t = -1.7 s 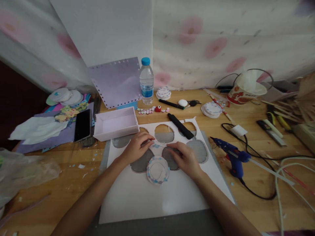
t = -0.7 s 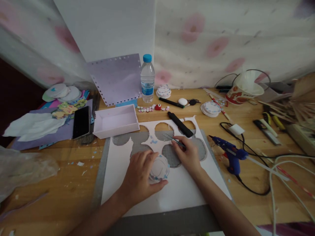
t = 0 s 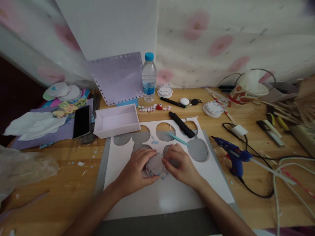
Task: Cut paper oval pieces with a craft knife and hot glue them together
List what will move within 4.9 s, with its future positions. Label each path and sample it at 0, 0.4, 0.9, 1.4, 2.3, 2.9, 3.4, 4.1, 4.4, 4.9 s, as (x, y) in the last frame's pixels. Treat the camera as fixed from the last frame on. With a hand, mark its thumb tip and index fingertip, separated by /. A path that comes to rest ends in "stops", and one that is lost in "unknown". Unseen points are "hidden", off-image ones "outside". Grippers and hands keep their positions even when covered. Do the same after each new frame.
left hand: (158, 176)/(159, 154) (157, 175)/(159, 156) (154, 163)/(154, 164) (151, 157)/(152, 161) (155, 155)/(153, 159) (156, 163)/(157, 164) (149, 161)/(146, 170) (150, 166)/(150, 177) (150, 164)/(150, 176) (156, 166)/(152, 175)
right hand: (164, 159)/(165, 163) (165, 161)/(167, 165) (165, 157)/(168, 165) (164, 157)/(167, 166) (164, 161)/(167, 169) (164, 164)/(169, 172) (165, 163)/(170, 173) (163, 163)/(168, 174) (164, 163)/(168, 174) (174, 152)/(173, 158)

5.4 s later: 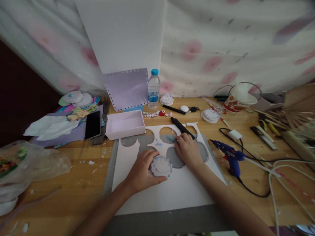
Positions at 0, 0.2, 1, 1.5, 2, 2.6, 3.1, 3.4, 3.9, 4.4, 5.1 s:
round layered white paper craft with blue and purple dots: (161, 167) (159, 167) (157, 157) stops
teal tweezers: (172, 139) (173, 139) (178, 141) (178, 141) (178, 141) (177, 141) (176, 138) (185, 140) (181, 138) (170, 139) (172, 140)
left hand: (163, 177)/(160, 155) (159, 164)/(158, 155) (160, 170)/(158, 150) (160, 169)/(158, 150) (161, 171)/(160, 152) (160, 170)/(159, 155) (147, 157)/(150, 163) (152, 166)/(157, 155) (160, 168)/(159, 154) (158, 169)/(158, 150) (159, 169)/(157, 151)
right hand: (176, 141)/(175, 141) (174, 145)/(173, 145) (169, 154)/(163, 154) (165, 154)/(165, 156) (164, 154)/(167, 161) (178, 143)/(177, 138) (179, 142)/(179, 138) (182, 141)/(180, 141) (176, 139)/(177, 138) (165, 140)/(166, 140) (167, 141)/(167, 142)

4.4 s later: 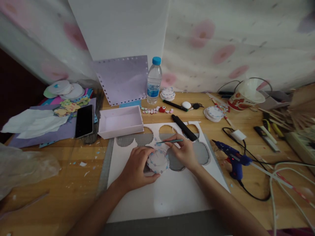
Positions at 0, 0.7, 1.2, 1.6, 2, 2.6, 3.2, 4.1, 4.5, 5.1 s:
round layered white paper craft with blue and purple dots: (158, 161) (158, 162) (159, 162) (160, 163) (160, 163) (160, 162) (160, 163) (159, 148) stops
teal tweezers: (172, 141) (174, 142) (176, 142) (183, 143) (174, 145) (177, 143) (178, 143) (195, 144) (181, 151) (176, 153)
left hand: (157, 173)/(157, 152) (158, 173)/(157, 153) (157, 171)/(157, 154) (158, 179)/(161, 156) (158, 177)/(161, 158) (158, 180)/(160, 151) (159, 175)/(162, 147) (160, 152)/(156, 140) (157, 156)/(157, 158) (156, 158)/(157, 162)
right hand: (166, 142)/(167, 142) (167, 143)/(168, 143) (170, 142)/(170, 142) (174, 143)/(175, 143) (169, 145)/(169, 145) (173, 143)/(174, 143) (173, 142)/(174, 143) (188, 142)/(189, 143) (177, 151)/(178, 151) (174, 153)/(176, 153)

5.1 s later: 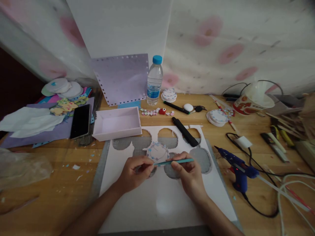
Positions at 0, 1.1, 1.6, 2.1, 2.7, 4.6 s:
teal tweezers: (175, 162) (146, 189) (146, 188) (149, 189) (149, 189) (152, 194)
blue hot glue gun: (239, 168) (239, 168) (216, 166) (192, 163) (186, 162) (247, 172)
left hand: (153, 165)/(154, 170) (149, 169)/(150, 180) (150, 170)/(150, 180) (154, 175)/(151, 185) (153, 177)/(149, 186) (156, 174)/(156, 187)
right hand: (172, 161)/(175, 161) (246, 206)/(273, 218) unknown

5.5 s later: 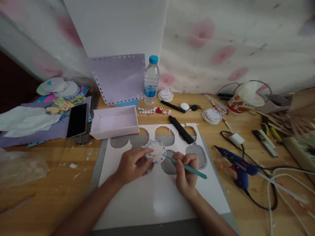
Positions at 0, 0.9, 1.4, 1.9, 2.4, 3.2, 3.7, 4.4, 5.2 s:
round layered white paper craft with blue and purple dots: (156, 151) (154, 157) (153, 157) (153, 157) (156, 159) (155, 161) (155, 161) (155, 165) (155, 165)
teal tweezers: (187, 168) (180, 169) (179, 168) (182, 167) (179, 161) (170, 161) (169, 164) (188, 152) (162, 141)
left hand: (151, 158)/(153, 153) (155, 165)/(152, 165) (154, 165)/(153, 166) (154, 166)/(152, 167) (152, 165)/(149, 167) (153, 166)/(149, 167) (153, 168)/(150, 169) (147, 160)/(149, 159) (137, 145)/(141, 154)
right hand: (180, 160)/(184, 166) (174, 163)/(178, 168) (173, 161)/(177, 167) (176, 160)/(180, 165) (172, 153)/(166, 153) (162, 160)/(160, 160) (163, 163)/(159, 162) (179, 147)/(179, 143) (157, 142)/(162, 143)

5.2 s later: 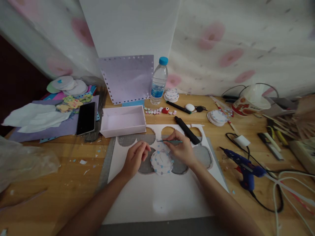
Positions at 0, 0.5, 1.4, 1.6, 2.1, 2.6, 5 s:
teal tweezers: (170, 140) (187, 155) (181, 162) (179, 162) (185, 172) (166, 219) (151, 177)
blue hot glue gun: (246, 168) (246, 168) (246, 168) (246, 168) (246, 168) (246, 168) (249, 160)
left hand: (146, 142)/(149, 152) (153, 150)/(156, 152) (156, 154)/(158, 157) (156, 155)/(158, 158) (154, 160)/(158, 164) (159, 186)/(157, 201) (153, 157)/(152, 168)
right hand: (165, 141)/(170, 142) (179, 152)/(187, 156) (172, 160)/(181, 163) (171, 160)/(180, 163) (176, 169)/(184, 177) (178, 209)/(169, 215) (238, 164)/(241, 167)

